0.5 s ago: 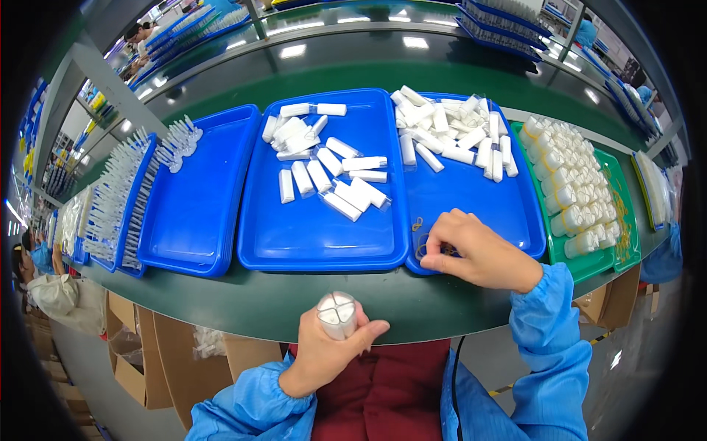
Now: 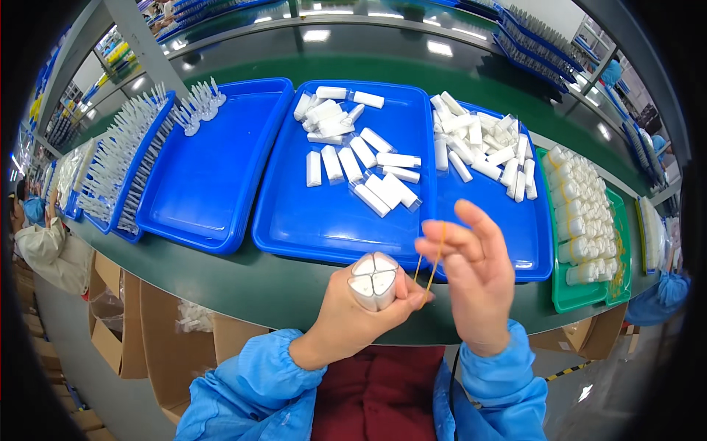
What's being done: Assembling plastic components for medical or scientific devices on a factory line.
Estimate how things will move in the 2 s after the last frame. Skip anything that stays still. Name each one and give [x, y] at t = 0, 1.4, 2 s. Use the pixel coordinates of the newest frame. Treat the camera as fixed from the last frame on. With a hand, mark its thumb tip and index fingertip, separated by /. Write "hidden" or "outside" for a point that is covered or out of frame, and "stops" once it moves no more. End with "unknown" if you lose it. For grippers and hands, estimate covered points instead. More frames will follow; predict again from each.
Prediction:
bundle of white plastic pieces: [374, 282] [403, 327] [417, 315]
yellow rubber band: [430, 262] [369, 370] [414, 314]
left hand: [417, 298]/[402, 293] [410, 340]/[421, 321] [439, 355]/[423, 234]
right hand: [454, 259]/[459, 224] [396, 387]/[379, 373] [413, 331]/[434, 299]

